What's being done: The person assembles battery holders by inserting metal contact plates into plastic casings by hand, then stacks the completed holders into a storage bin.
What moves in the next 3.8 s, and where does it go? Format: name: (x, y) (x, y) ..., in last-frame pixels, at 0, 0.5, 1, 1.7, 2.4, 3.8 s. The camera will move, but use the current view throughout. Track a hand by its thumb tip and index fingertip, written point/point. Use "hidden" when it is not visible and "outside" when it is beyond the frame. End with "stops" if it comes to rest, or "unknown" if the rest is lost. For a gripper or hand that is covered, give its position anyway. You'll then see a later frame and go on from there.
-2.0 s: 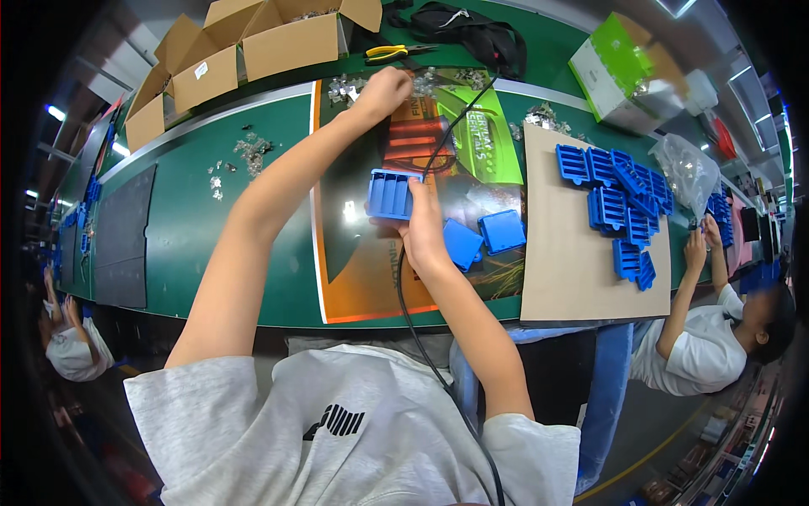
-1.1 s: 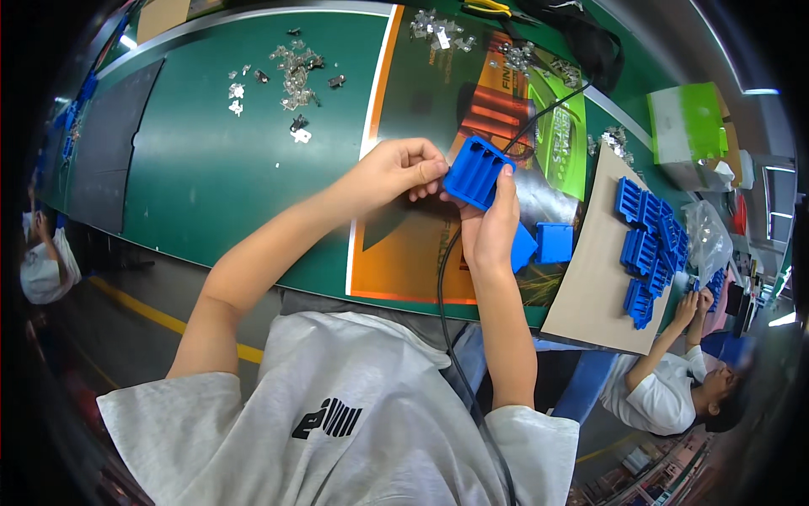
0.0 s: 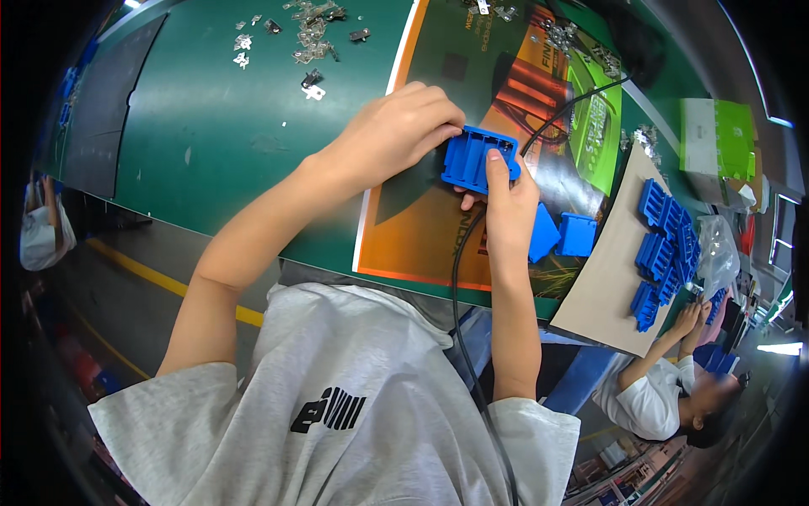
blue plastic battery holder: (480, 161) (457, 153) (460, 148) (456, 150) (455, 149) (485, 167)
left hand: (454, 133)/(455, 124) (428, 126)/(437, 117) (427, 124)/(432, 119) (429, 115)/(433, 113) (433, 116)/(432, 116) (465, 132)/(465, 130)
right hand: (494, 148)/(481, 153) (467, 150)/(459, 150) (476, 148)/(466, 145) (468, 149)/(459, 139) (469, 147)/(451, 137) (497, 157)/(471, 141)

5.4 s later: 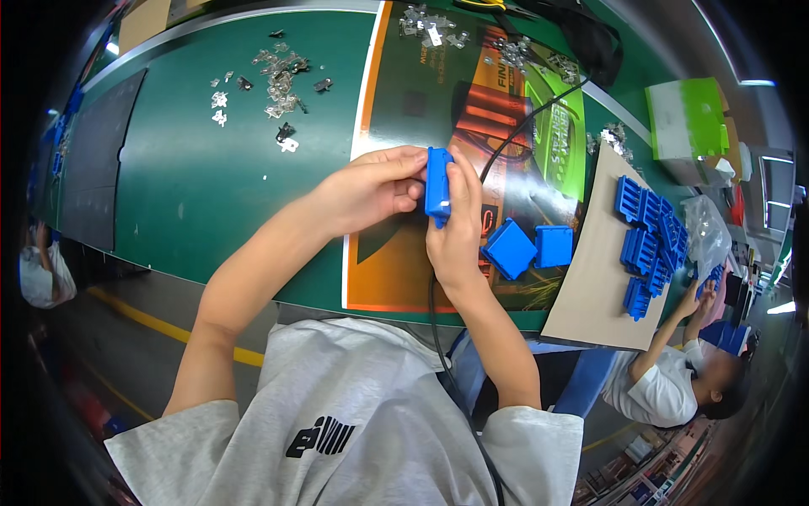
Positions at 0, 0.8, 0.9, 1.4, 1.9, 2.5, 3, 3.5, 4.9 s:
blue plastic battery holder: (437, 185) (436, 193) (432, 191) (406, 180) (392, 178) (468, 172) (455, 177) (452, 178) (433, 198)
small metal contact plate: hidden hidden hidden hidden hidden hidden hidden (442, 69) (443, 171)
left hand: (419, 153)/(434, 161) (421, 161)/(441, 171) (414, 161)/(434, 169) (389, 145)/(394, 152) (382, 145)/(380, 147) (414, 46)/(413, 37) (422, 37)/(425, 25) (443, 67)/(437, 64) (425, 174)/(434, 164)
right hand: (437, 203)/(448, 159) (428, 209)/(444, 161) (424, 208)/(441, 161) (408, 207)/(433, 157) (395, 207)/(413, 160) (514, 173)/(463, 149) (501, 173)/(445, 152) (497, 171)/(445, 153) unknown

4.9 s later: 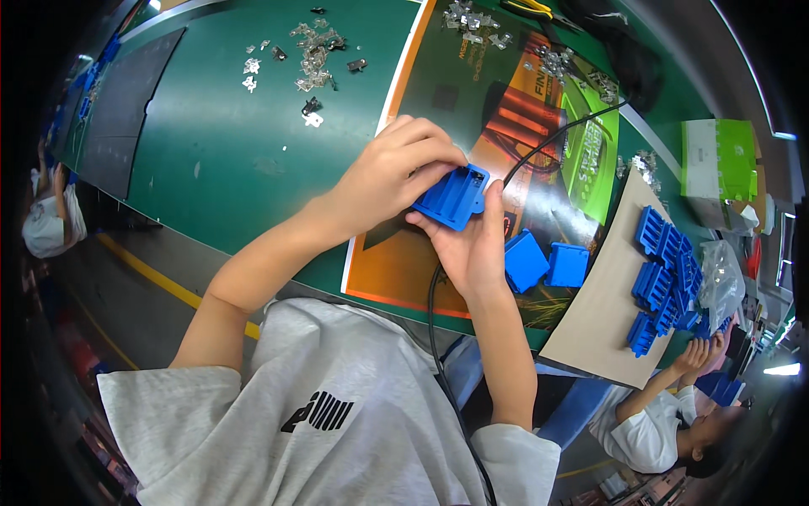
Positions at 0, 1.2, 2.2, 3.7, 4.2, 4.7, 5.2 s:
blue plastic battery holder: (451, 195) (473, 223) (460, 183) (617, 197) (690, 307) (692, 299) (692, 299)
left hand: (446, 170)/(458, 161) (460, 228)/(481, 171) (441, 169)/(445, 118) (405, 110)/(411, 102) (403, 109)/(411, 97) (391, 107)/(400, 94) (375, 102)/(384, 91)

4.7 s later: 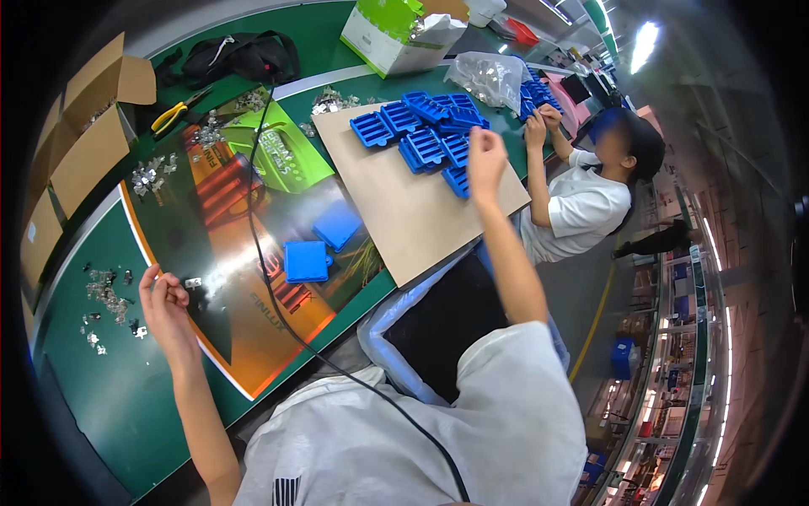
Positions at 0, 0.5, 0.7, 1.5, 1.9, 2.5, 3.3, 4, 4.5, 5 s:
left hand: (160, 278)/(158, 264) (155, 283)/(153, 272) (159, 288)/(158, 277) (179, 282)/(179, 272) (182, 276)/(182, 266) (177, 273)/(178, 261) (179, 273)/(182, 262) (175, 274)/(177, 264) (173, 281)/(174, 269) (194, 271)/(197, 260)
right hand: (473, 128)/(477, 133) (354, 149)/(347, 153) (342, 157)/(338, 160) (361, 152)/(357, 154) (359, 149)/(355, 151) (358, 145)/(352, 149) (357, 151)/(351, 156) (356, 151)/(349, 157) (348, 153)/(340, 158) (362, 143)/(354, 147)

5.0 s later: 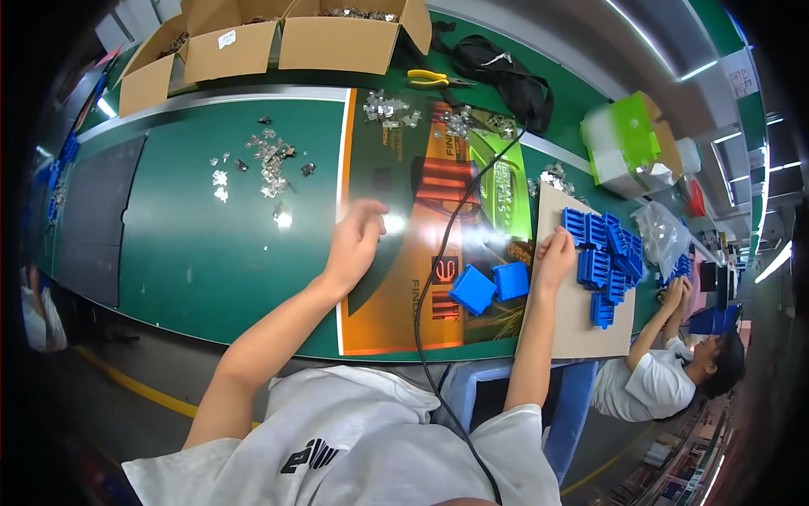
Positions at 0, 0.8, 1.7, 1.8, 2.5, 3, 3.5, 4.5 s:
blue plastic battery holder: (473, 290) (473, 290) (473, 290) (473, 290) (473, 290) (463, 275) (463, 226) (430, 239)
left hand: (377, 217)/(384, 211) (388, 222)/(395, 218) (543, 498)/(551, 489) outside/(530, 501) (346, 227)/(353, 218) (397, 215)/(409, 217) (386, 227)/(397, 229) (408, 238)/(400, 227)
right hand: (561, 230)/(553, 227) (497, 118)/(510, 127) (472, 197)/(477, 195) (456, 221)/(456, 214) (466, 235)/(472, 220) (454, 293)/(476, 271) (497, 227)/(459, 200) (432, 233)/(425, 240)

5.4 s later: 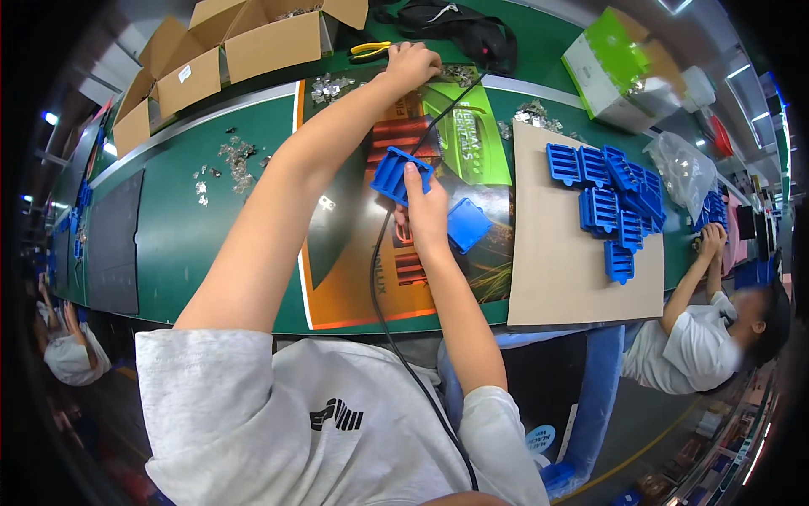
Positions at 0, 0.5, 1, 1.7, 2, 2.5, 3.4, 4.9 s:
blue plastic battery holder: (401, 177) (403, 178) (333, 208) (305, 219) (303, 219) (307, 221) (344, 220) (337, 212)
small metal contact plate: hidden (411, 96) (336, 172) (348, 184) (351, 192) (356, 197) hidden hidden
left hand: (437, 72)/(436, 65) (404, 92)/(407, 89) (325, 171)/(336, 161) (341, 187)/(346, 183) (341, 192)/(342, 185) (345, 198)/(347, 190) (322, 208)/(329, 197) (340, 223)/(344, 208)
right hand: (410, 165)/(402, 181) (423, 163)/(407, 170) (386, 182)/(362, 187) (374, 189)/(350, 195) (374, 193)/(351, 198) (372, 198)/(349, 202) (343, 205)/(331, 215) (350, 225)/(349, 224)

